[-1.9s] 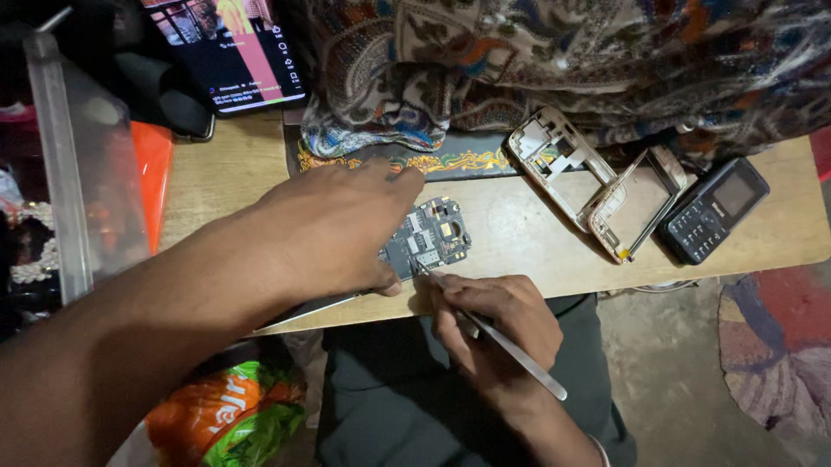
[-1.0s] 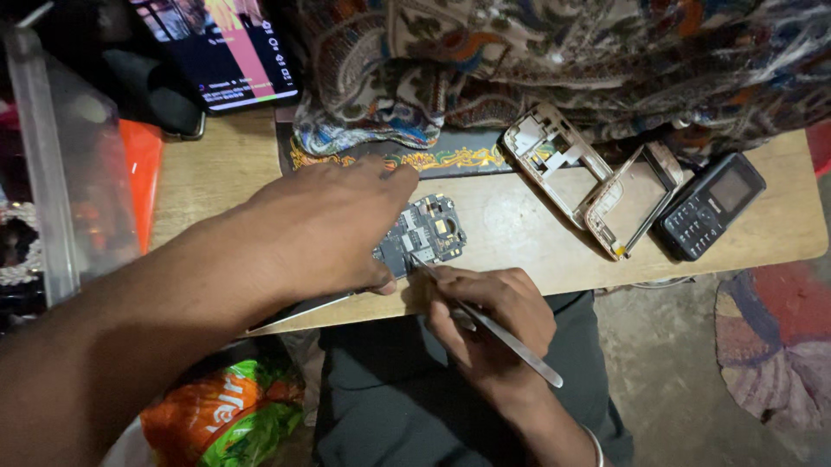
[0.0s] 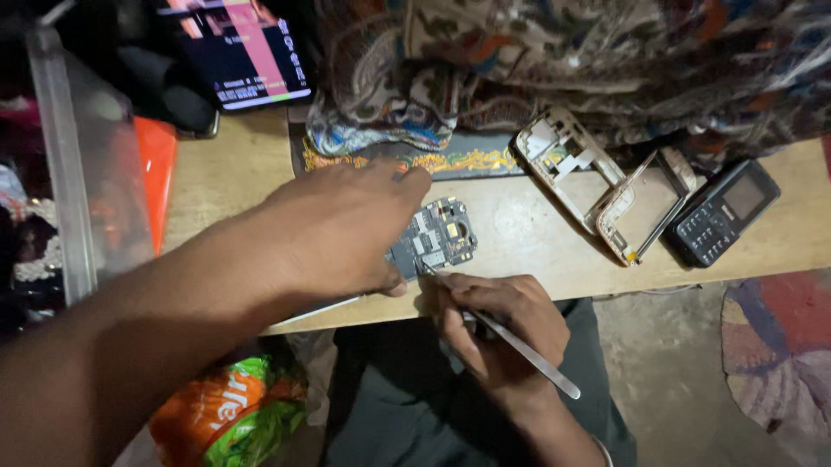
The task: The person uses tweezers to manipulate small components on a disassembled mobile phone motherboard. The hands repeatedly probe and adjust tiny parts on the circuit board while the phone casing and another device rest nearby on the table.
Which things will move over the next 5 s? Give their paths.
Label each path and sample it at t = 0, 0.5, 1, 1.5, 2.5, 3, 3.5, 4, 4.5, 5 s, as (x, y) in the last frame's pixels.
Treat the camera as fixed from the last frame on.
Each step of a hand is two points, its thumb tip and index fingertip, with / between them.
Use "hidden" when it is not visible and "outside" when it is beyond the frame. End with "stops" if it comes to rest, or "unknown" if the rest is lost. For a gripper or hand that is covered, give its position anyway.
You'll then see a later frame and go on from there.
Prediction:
metal tweezers: (503, 333) (523, 335) (497, 347) (509, 340) (477, 348) (480, 340) (481, 340) (485, 345) stops
right hand: (443, 300)/(466, 290) (455, 312)/(481, 301) (461, 319)/(470, 300) (439, 324)/(473, 308) (429, 309)/(449, 304) (433, 300)/(448, 292) (437, 298)/(452, 290) (437, 305)/(454, 296) stops

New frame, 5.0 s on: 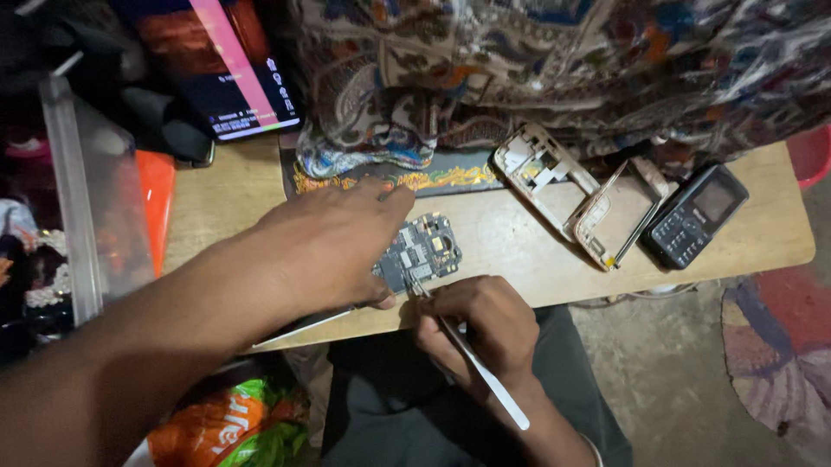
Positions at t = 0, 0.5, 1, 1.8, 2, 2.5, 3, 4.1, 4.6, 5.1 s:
metal tweezers: (467, 350) (483, 354) (480, 346) (503, 282) (502, 266) (493, 269) (492, 273) (495, 271) (493, 270) (488, 275)
right hand: (421, 314)/(435, 308) (433, 314)/(447, 305) (430, 319)/(438, 296) (442, 293)/(463, 269) (444, 283)/(462, 262) (438, 290)/(454, 267) stops

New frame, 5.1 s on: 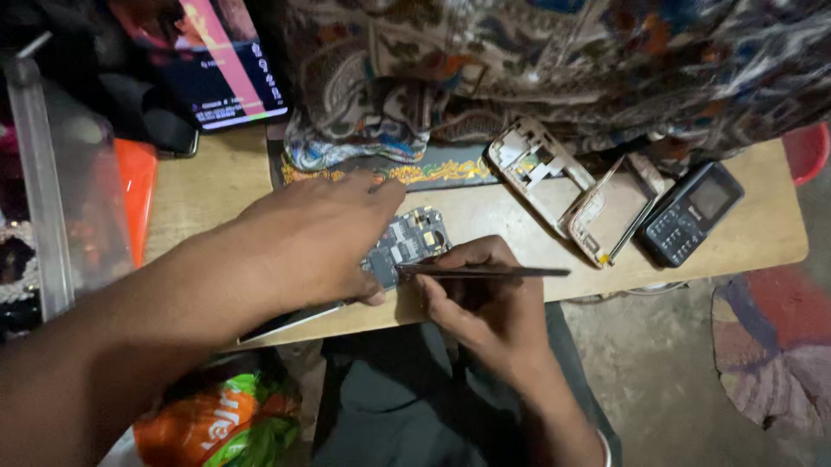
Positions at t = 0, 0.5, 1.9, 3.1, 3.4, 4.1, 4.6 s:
metal tweezers: (484, 271) (482, 269) (486, 235) (483, 252) (479, 253) stops
right hand: (428, 287)/(446, 265) (427, 283)/(444, 260) (434, 274)/(445, 234) (426, 280)/(447, 255) (424, 278)/(448, 252) (426, 279)/(441, 250) (425, 282)/(438, 253)

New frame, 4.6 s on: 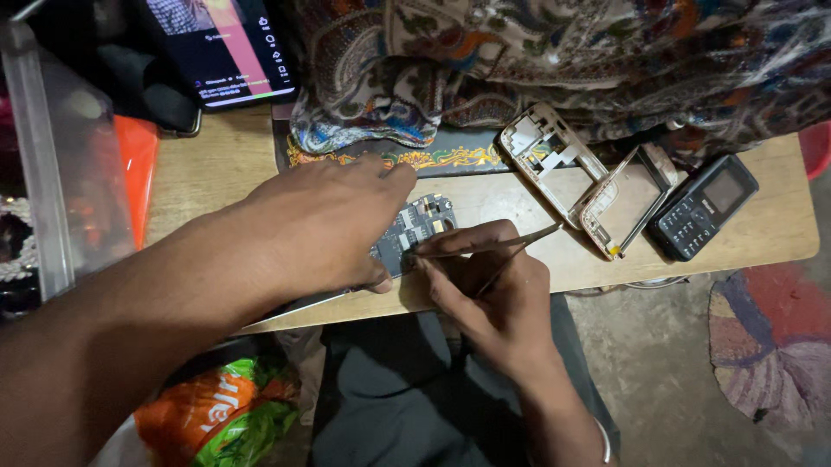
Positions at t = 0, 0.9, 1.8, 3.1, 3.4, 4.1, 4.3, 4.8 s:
metal tweezers: (488, 246) (494, 250) (486, 251) (462, 333) (463, 341) (466, 326) stops
left hand: (382, 289)/(396, 184) (374, 282)/(395, 191) (379, 290)/(391, 192) (389, 256)/(386, 188) (387, 253)/(394, 182) (394, 255)/(396, 190) (388, 255)/(399, 188) (387, 253)/(395, 195)
right hand: (437, 272)/(451, 243) (437, 276)/(451, 249) (435, 277)/(450, 246) (422, 303)/(450, 302) (434, 327)/(447, 313) (438, 317)/(453, 304) stops

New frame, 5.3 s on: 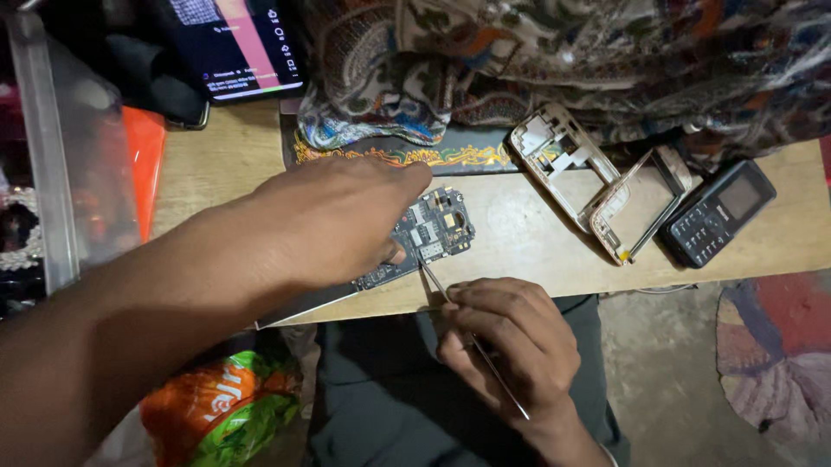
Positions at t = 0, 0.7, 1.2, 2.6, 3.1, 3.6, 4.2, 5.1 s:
metal tweezers: (474, 340) (475, 332) (471, 330) (472, 341) (462, 318) (467, 331) (456, 304) (463, 322)
left hand: (399, 253)/(412, 189) (401, 250)/(405, 193) (403, 251)/(411, 190) (398, 253)/(399, 195) (399, 249)/(405, 185) (396, 249)/(408, 185) (394, 253)/(407, 186) (393, 251)/(395, 190)
right hand: (439, 309)/(455, 302) (445, 318)/(460, 307) (442, 321)/(456, 306) (437, 313)/(451, 301) (436, 312)/(449, 297) (435, 312)/(443, 297) (433, 298)/(443, 288) (431, 296)/(442, 283)

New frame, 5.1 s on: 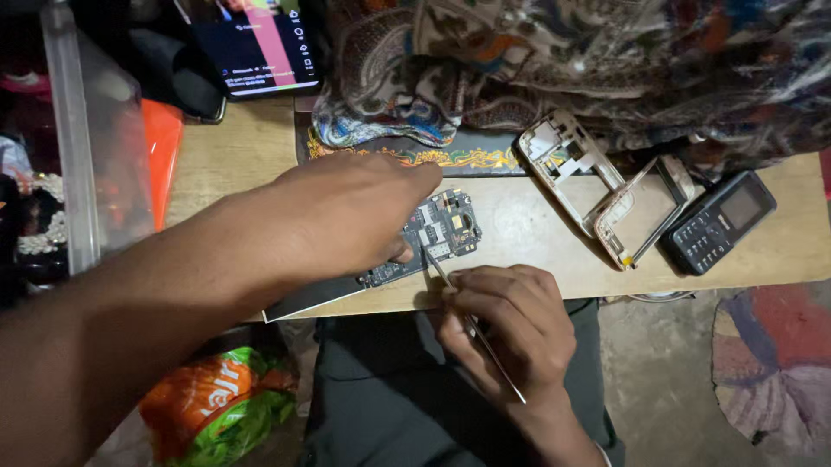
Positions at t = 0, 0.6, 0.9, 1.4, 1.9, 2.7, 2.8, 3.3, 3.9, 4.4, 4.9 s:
metal tweezers: (474, 326) (461, 303) (470, 333) (469, 330) (463, 320) (506, 327) (503, 330) (491, 337) (488, 335) (486, 336) (552, 343)
phone motherboard with attached screen: (419, 237) (416, 239) (416, 241) (417, 243) (412, 240) (410, 255) (411, 255) (410, 255) (410, 253) (417, 253) (491, 253)
left hand: (405, 256)/(408, 197) (400, 258)/(416, 191) (400, 261)/(414, 195) (401, 263)/(413, 195) (397, 262)/(410, 191) (393, 270)/(416, 214) (392, 268)/(410, 213) (391, 269)/(397, 211) (391, 268)/(397, 210) (407, 275)/(406, 227) (499, 281)/(505, 251)
right hand: (442, 300)/(455, 287) (436, 294)/(447, 279) (439, 315)/(454, 301) (446, 317)/(458, 303) (438, 306)/(446, 294) (476, 310)/(480, 282) (466, 311)/(475, 286) (453, 321)/(466, 302) (450, 315)/(462, 301) (452, 319)/(467, 305) (523, 314)/(542, 292)

